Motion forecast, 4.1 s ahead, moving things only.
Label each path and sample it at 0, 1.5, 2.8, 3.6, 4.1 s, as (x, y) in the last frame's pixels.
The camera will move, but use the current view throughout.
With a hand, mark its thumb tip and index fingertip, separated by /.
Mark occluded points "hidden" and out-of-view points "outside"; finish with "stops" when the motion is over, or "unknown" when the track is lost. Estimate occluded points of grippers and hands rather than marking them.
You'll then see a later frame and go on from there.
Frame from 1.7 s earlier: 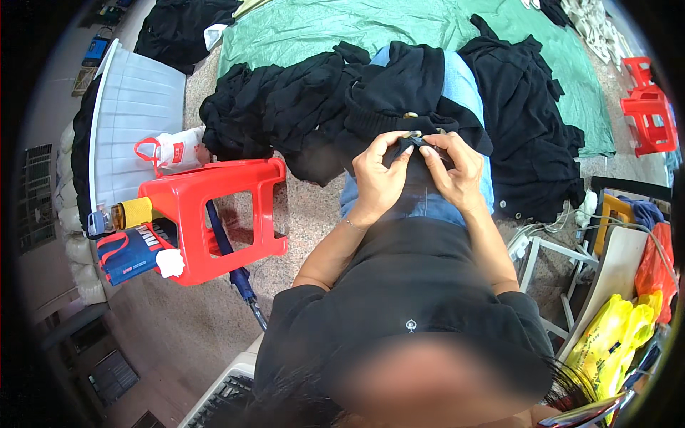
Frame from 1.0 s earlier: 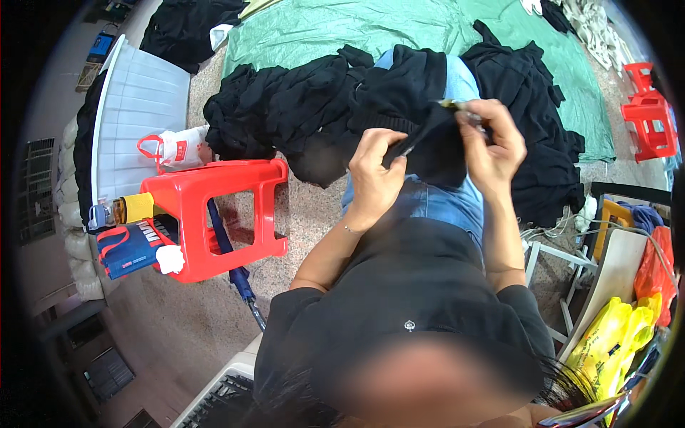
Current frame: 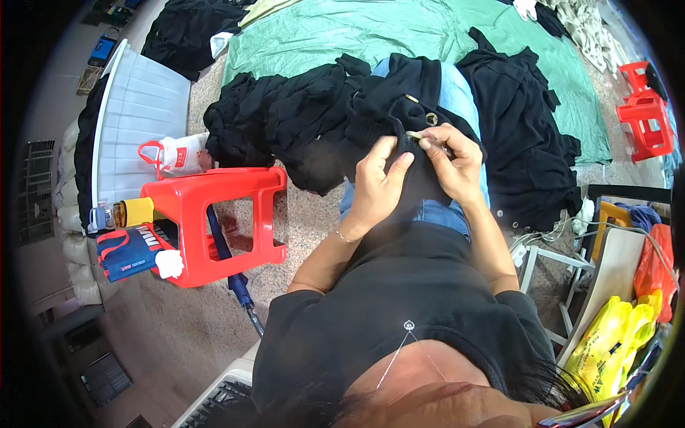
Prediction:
small thread snips: (443, 148) (422, 152) (440, 157) (442, 149) (424, 149)
right hand: (422, 145)/(418, 136) (420, 158)/(425, 148) (439, 156)/(433, 137) (423, 142)/(423, 140) (425, 153)/(430, 147)

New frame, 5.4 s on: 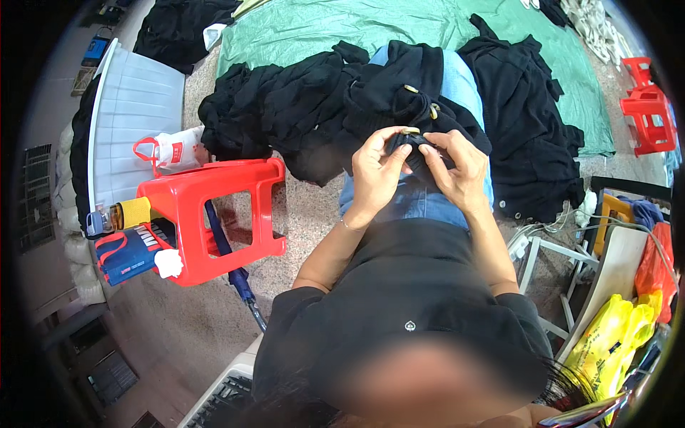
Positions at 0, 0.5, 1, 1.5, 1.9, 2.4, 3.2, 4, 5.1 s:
small thread snips: (426, 143) (426, 140) (449, 145) (451, 145) (450, 139) (429, 168) (429, 205) (431, 151) (462, 163)
left hand: (409, 145)/(408, 128) (409, 143)/(409, 128) (403, 143)/(404, 125) (419, 157)/(424, 134) (420, 155)/(422, 138) (412, 149)/(414, 131) (408, 148)/(409, 133) (412, 154)/(415, 139) (445, 175)/(453, 148)
right hand: (424, 148)/(430, 139) (427, 146)/(429, 138) (430, 148)/(434, 132) (433, 142)/(429, 139) (432, 141)/(428, 137) (423, 170)/(434, 151) (422, 207)/(416, 195) (439, 157)/(441, 147) (449, 182)/(453, 151)

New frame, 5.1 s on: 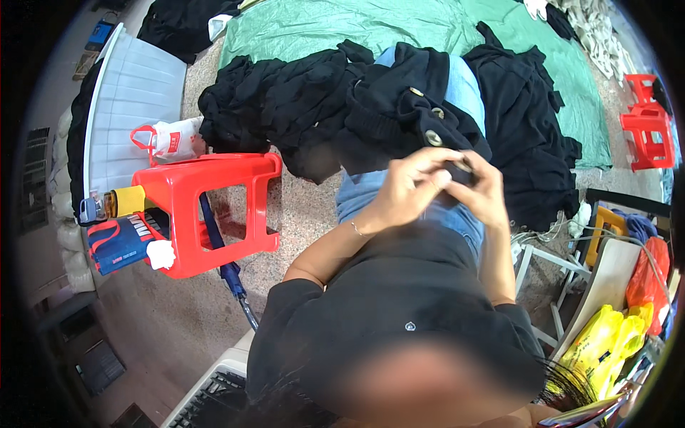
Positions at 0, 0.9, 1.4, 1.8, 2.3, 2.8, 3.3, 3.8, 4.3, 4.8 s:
black knit cardigan with gold buttons: hidden hidden hidden hidden hidden (315, 114) (318, 114) (306, 105) (371, 132) (319, 125)
small thread snips: (462, 168) (448, 142) hidden hidden hidden (497, 150) (495, 153) (493, 134) (503, 140) (512, 145)
left hand: (445, 179)/(454, 153) (338, 131)/(344, 113) unknown
right hand: (449, 186)/(454, 155) (447, 151)/(450, 135) unknown

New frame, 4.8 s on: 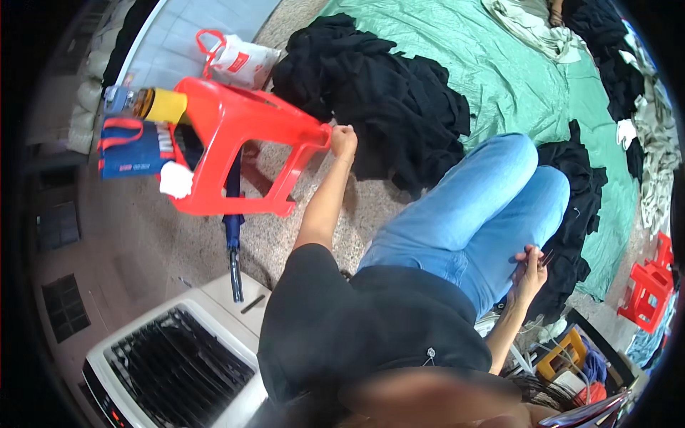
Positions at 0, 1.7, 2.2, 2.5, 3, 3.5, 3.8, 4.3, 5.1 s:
black knit cardigan with gold buttons: (391, 123) (538, 102) (495, 185) (511, 202) (514, 212) (512, 220) (511, 218) (515, 200) (509, 198)
small thread snips: (545, 259) (584, 305) hidden hidden hidden hidden hidden (514, 240) (521, 222)
left hand: (355, 121)/(352, 126) outside (423, 177)/(428, 186) (452, 187)/(447, 178) (505, 171)/(507, 171) (503, 196)/(509, 185) (500, 214)/(506, 202) (492, 210)/(492, 199) (495, 213)/(498, 196)
right hand: (536, 249)/(528, 249) (584, 282)/(619, 277) (501, 253)/(558, 240) (550, 275)/(558, 260) (560, 291)/(567, 288) (546, 320)/(551, 315) (565, 274)/(570, 269) (513, 220)/(523, 207) (506, 205)/(507, 203)

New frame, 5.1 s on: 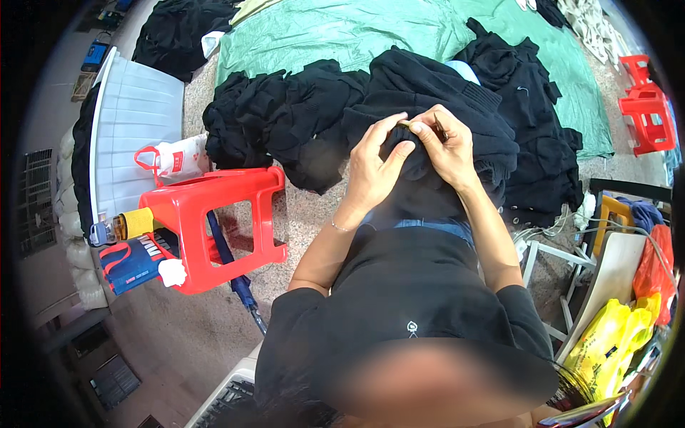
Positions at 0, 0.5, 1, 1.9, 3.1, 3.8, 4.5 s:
small thread snips: (439, 129) (426, 134) (412, 139) (414, 141) (442, 136) (428, 155) (436, 154)
left hand: (405, 139)/(400, 124) (395, 136)/(397, 131) (402, 142)/(395, 132) (405, 145)/(397, 136) (413, 148)/(414, 135) (409, 150)/(408, 136) (405, 149)/(405, 136)
right hand: (412, 126)/(413, 124) (432, 124)/(429, 112) (417, 144)/(420, 137) (419, 147)/(423, 141) (422, 138)/(421, 132) (422, 155)/(425, 145) (417, 158)/(419, 150)

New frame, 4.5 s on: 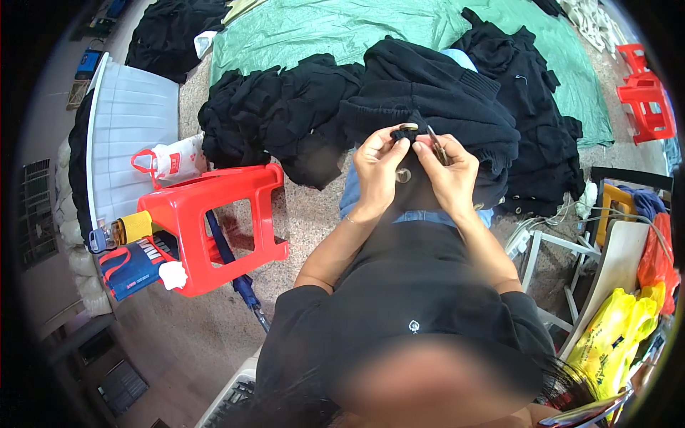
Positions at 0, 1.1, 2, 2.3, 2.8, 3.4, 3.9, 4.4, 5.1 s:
small thread snips: (437, 144) (428, 147) hidden hidden (466, 112) (432, 145) (446, 142) (429, 146) (427, 149)
left hand: (405, 140)/(404, 127) (399, 141)/(402, 131) (407, 143)/(408, 133) (413, 152)/(411, 124) (404, 149)/(409, 141) (405, 153)/(405, 160) (409, 149)/(404, 131) (402, 147)/(404, 132) (409, 151)/(409, 137)
right hand: (417, 149)/(419, 140) (431, 151)/(438, 143) (439, 139)/(439, 132) (436, 112)/(437, 110) (462, 113)/(460, 96) (429, 150)/(421, 134) (423, 141)/(423, 137) (435, 155)/(436, 141) (430, 154)/(432, 142)

